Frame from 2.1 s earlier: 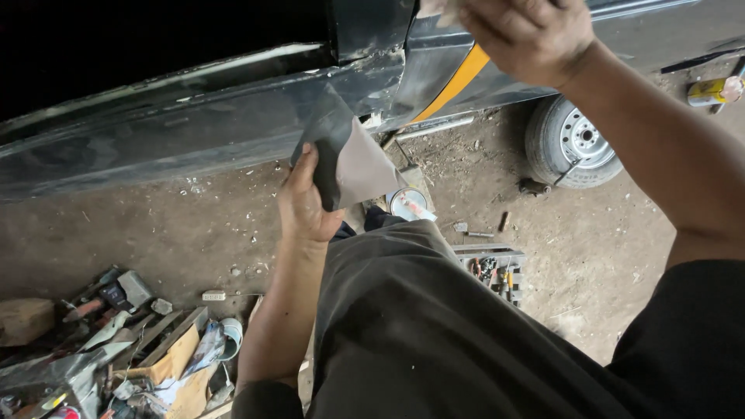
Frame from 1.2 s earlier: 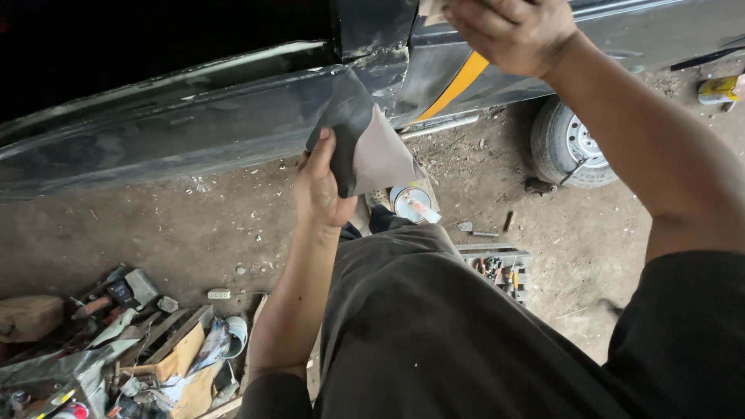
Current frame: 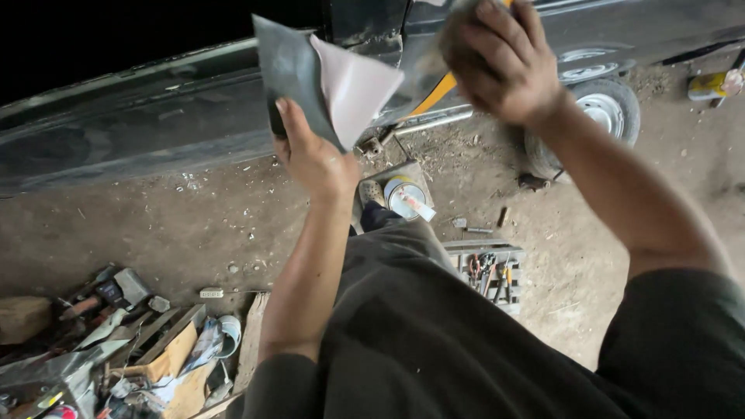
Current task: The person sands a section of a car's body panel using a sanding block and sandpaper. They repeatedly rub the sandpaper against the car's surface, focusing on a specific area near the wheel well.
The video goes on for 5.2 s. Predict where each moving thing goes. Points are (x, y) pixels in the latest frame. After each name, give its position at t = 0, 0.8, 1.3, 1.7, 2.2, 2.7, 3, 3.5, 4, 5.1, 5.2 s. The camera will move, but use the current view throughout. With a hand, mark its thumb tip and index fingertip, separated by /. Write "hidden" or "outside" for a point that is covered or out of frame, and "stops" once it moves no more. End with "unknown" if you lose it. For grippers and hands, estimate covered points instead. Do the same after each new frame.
wide metal putty spreader with pink filler: (318, 86) (342, 121) (348, 125) (361, 125) (380, 116) (392, 116) (410, 121) (412, 109) (408, 86) (346, 134) (349, 133)
metal putty spreader with dark grip: (448, 47) (466, 4) outside (464, 2) (468, 73) (465, 125) (446, 122) (457, 132) (450, 108) (430, 5) (438, 4)
left hand: (288, 114)/(293, 92) (306, 126)/(313, 113) (315, 128)/(322, 117) (327, 125)/(337, 116) (346, 113)/(348, 103) (358, 116)/(366, 105) (403, 141)/(403, 116) (383, 107)/(393, 95) (390, 108)/(390, 97) (310, 137)/(320, 119) (313, 137)/(323, 118)
right hand: (458, 72)/(448, 60) (492, 31)/(477, 22) (485, 20)/(472, 13) (486, 22)/(468, 14) (475, 124)/(478, 99) (470, 165)/(469, 132) (441, 175)/(428, 149) (468, 183)/(454, 161) (452, 153)/(445, 127) (462, 17)/(449, 15) (467, 15)/(456, 15)

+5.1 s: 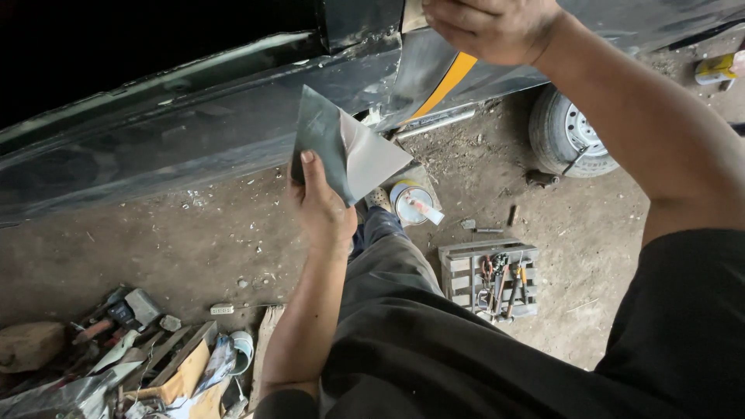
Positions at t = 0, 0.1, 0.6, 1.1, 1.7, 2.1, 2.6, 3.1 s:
wide metal putty spreader with pink filler: (341, 148) (344, 147) (359, 145) (363, 147) (376, 118) (405, 100) (391, 95) (338, 76)
metal putty spreader with dark grip: (419, 14) (427, 12) (435, 20) (442, 17) (476, 28) (456, 114) (447, 93) (457, 58)
left hand: (304, 154)/(314, 134) (307, 154)/(317, 133) (324, 151)/(334, 136) (331, 151)/(344, 137) (347, 119)/(357, 118) (378, 95)/(390, 86) (380, 118)/(382, 116) (336, 109)/(342, 91)
right hand: (452, 23)/(439, 23) (457, 22)/(446, 22) (457, 35)/(443, 34) (472, 38)/(461, 28) (496, 64)/(483, 47) (473, 154)/(456, 125) (469, 129)/(456, 90) (466, 118)/(453, 94)

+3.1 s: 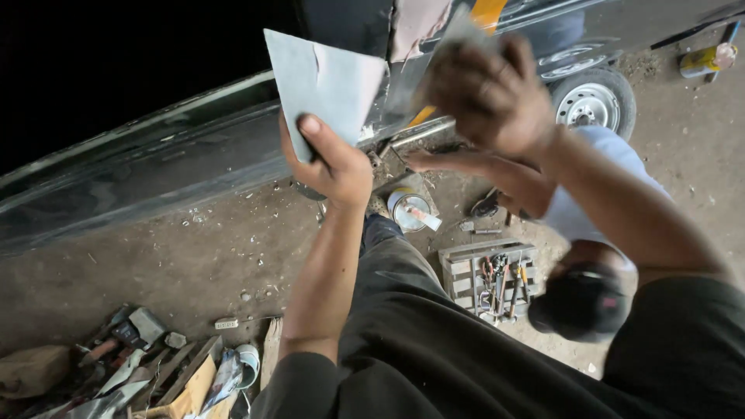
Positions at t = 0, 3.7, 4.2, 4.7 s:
wide metal putty spreader with pink filler: (322, 91) (362, 113) (366, 109) (398, 87)
metal putty spreader with dark grip: (440, 68) hidden hidden (457, 115)
left hand: (322, 123)/(328, 105) (332, 120)/(347, 118) (330, 108)/(345, 104) (359, 83)/(374, 88)

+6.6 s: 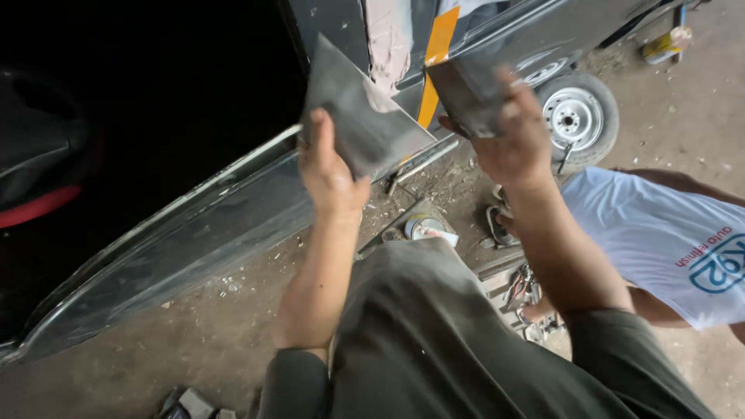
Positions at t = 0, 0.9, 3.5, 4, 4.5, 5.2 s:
wide metal putty spreader with pink filler: (356, 114) (401, 133) (295, 173) (294, 172) (292, 157) (359, 138)
metal putty spreader with dark grip: (469, 93) (447, 121) outside hidden hidden (426, 73)
left hand: (328, 121)/(334, 108) (360, 131)/(366, 120) (262, 184)/(275, 173) (265, 184)/(277, 174) (260, 167)/(265, 148) (339, 159)/(332, 143)
right hand: (488, 130)/(471, 97) (480, 144)/(465, 101) outside unknown

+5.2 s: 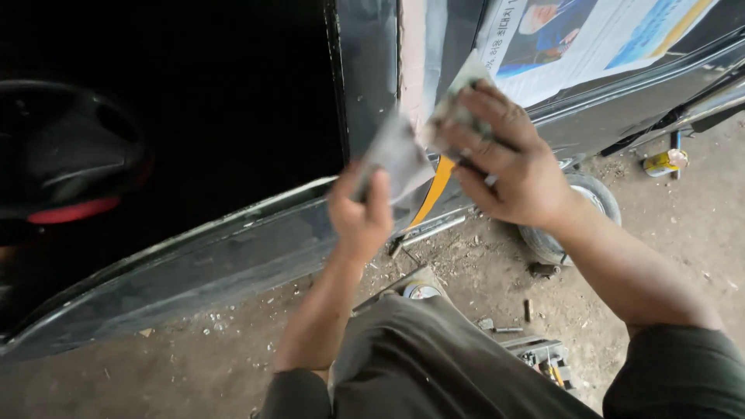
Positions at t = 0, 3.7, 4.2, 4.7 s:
wide metal putty spreader with pink filler: (392, 159) (341, 183) stops
left hand: (372, 174)/(368, 162) (323, 187)/(327, 180) stops
right hand: (461, 166)/(444, 129) (448, 39)/(423, 16) unknown

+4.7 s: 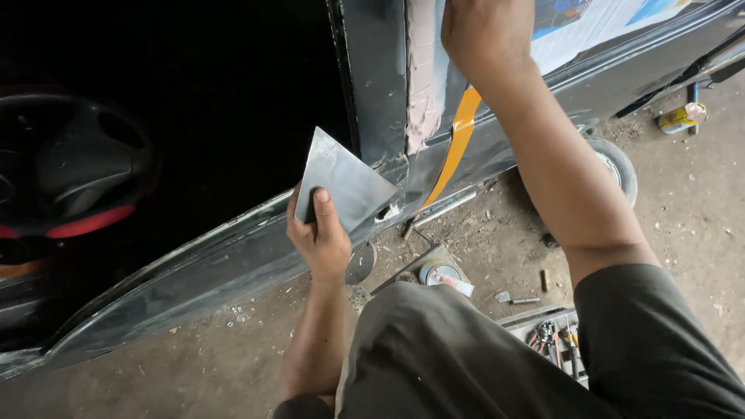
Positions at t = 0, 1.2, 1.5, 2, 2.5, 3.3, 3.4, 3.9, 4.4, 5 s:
wide metal putty spreader with pink filler: (341, 184) (343, 184) (343, 182) (344, 183) (345, 182) (381, 177) (381, 179) (446, 203) (435, 216) (423, 229)
metal putty spreader with dark grip: hidden (428, 36) (434, 45) (439, 70) (438, 87) (419, 185) (425, 187) (480, 137) (459, 159) (442, 178)
left hand: (320, 192)/(324, 179) (323, 193)/(332, 187) (324, 193)/(332, 186) (324, 194)/(333, 186) (326, 192)/(332, 183) (356, 178)/(351, 175) (361, 176)/(362, 171) (425, 179)/(435, 169) (397, 90)/(409, 80) (405, 209)/(411, 195)

